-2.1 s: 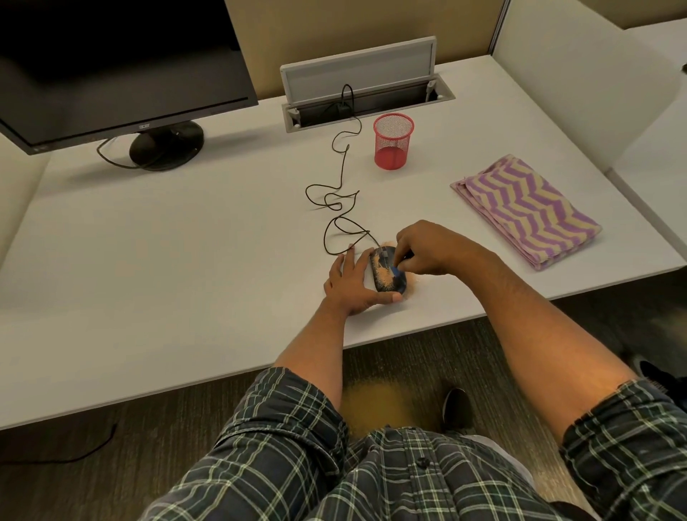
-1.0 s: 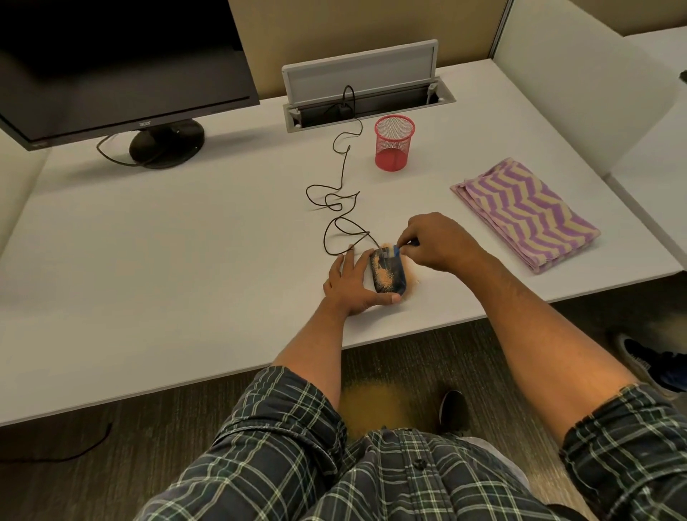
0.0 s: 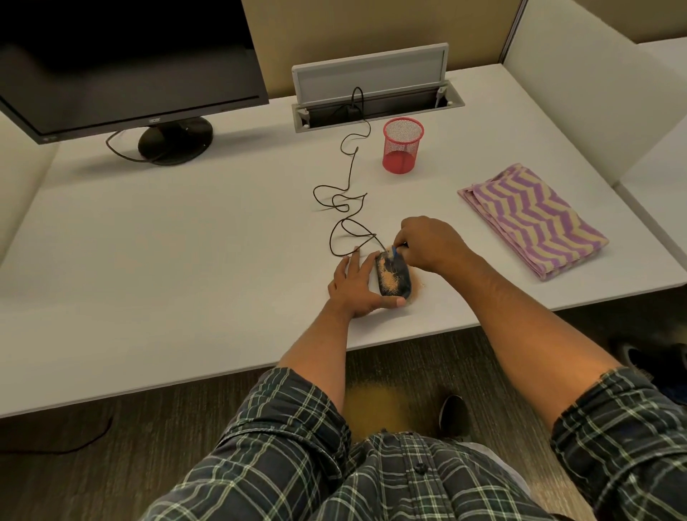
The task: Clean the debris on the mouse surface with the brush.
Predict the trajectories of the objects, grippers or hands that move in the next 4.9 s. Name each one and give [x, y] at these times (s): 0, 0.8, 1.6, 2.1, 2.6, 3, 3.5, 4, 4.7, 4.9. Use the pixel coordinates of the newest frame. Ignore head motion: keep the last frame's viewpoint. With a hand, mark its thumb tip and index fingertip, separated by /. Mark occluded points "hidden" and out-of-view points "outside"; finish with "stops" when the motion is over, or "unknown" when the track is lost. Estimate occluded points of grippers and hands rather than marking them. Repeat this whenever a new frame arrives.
small blue brush: [395, 249] [389, 245] [391, 245] [394, 242] [394, 251] [393, 236] [399, 252] [398, 252] [410, 252] [413, 257]
right hand: [401, 249]/[397, 246] [392, 246]/[395, 244] [396, 242]/[400, 240] [394, 240]/[399, 234] [395, 246]/[399, 240] [391, 238]/[396, 233] [402, 250]/[407, 248] [406, 251]/[410, 248] [413, 251]/[419, 250] [415, 256]/[419, 253]

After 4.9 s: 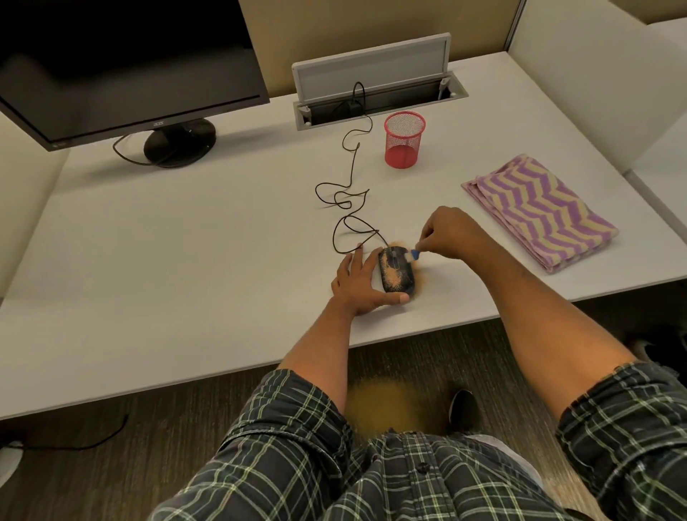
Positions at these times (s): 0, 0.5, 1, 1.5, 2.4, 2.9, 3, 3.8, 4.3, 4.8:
small blue brush: [415, 252] [405, 252] [414, 251] [406, 256] [408, 257] [405, 250] [399, 252] [405, 261] stops
right hand: [417, 251]/[422, 248] [412, 252]/[415, 251] [418, 247]/[421, 247] [410, 250]/[410, 247] [410, 254]/[411, 250] [404, 247]/[406, 245] [402, 250]/[405, 248] [409, 257]/[410, 255] [412, 255]/[413, 252] [414, 258]/[416, 254]

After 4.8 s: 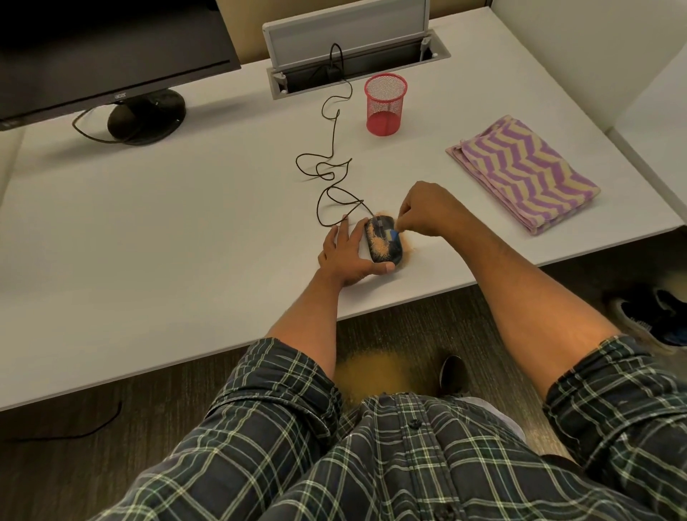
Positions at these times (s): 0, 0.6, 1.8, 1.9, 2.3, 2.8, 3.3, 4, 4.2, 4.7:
small blue brush: [394, 232] [386, 222] [375, 214] [378, 216] [378, 214] [377, 219] [373, 221] [374, 213] [373, 218] [384, 202]
right hand: [400, 226]/[402, 223] [395, 218]/[393, 217] [375, 211]/[379, 206] [380, 212]/[383, 207] [376, 214]/[380, 208] [377, 217]/[382, 210] [374, 215]/[379, 212] [373, 212]/[377, 209] [375, 213]/[379, 210] [385, 201]/[388, 200]

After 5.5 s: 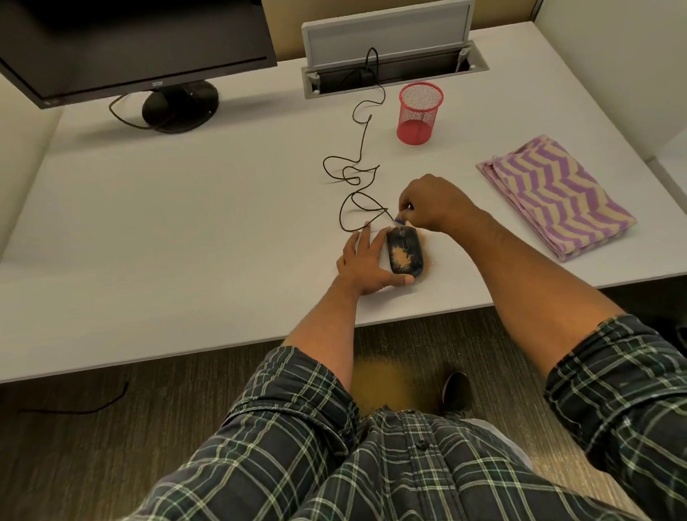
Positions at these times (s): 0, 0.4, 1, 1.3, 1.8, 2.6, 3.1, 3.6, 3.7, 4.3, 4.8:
small blue brush: [401, 217] [402, 213] [404, 227] [403, 227] [405, 220] [406, 225] [407, 219] [402, 230] [410, 218] [411, 215] [421, 228]
right hand: [398, 219]/[402, 216] [403, 211]/[408, 210] [407, 222]/[411, 220] [404, 220]/[409, 218] [406, 219]/[407, 217] [409, 223]/[411, 221] [411, 217]/[410, 218] [410, 221]/[408, 221] [413, 216]/[411, 216] [417, 212]/[415, 213] [427, 217]/[426, 218]

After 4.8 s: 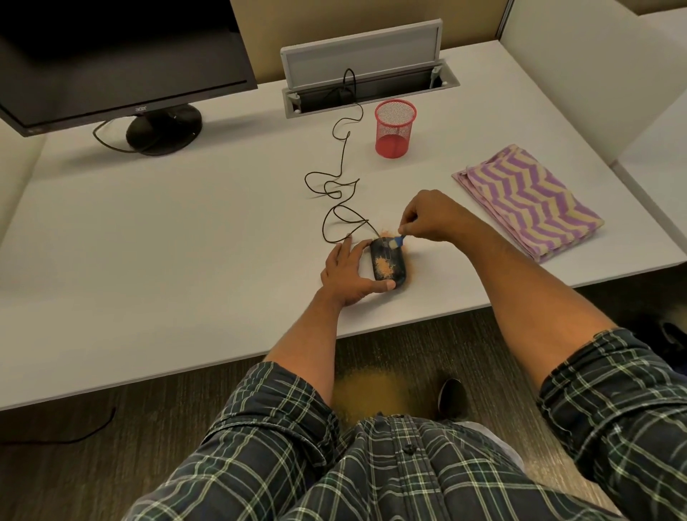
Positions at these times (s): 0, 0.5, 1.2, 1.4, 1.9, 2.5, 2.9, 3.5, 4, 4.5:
small blue brush: [400, 237] [393, 238] [403, 250] [396, 241] [407, 255] [414, 260] [408, 256] [399, 246] stops
right hand: [405, 227]/[405, 227] [397, 234]/[399, 234] [406, 242]/[405, 241] [400, 236]/[400, 236] [410, 246]/[409, 246] [414, 251]/[416, 249] [409, 248]/[410, 248] [401, 237]/[402, 237] [396, 239]/[397, 237] [393, 239]/[395, 236]

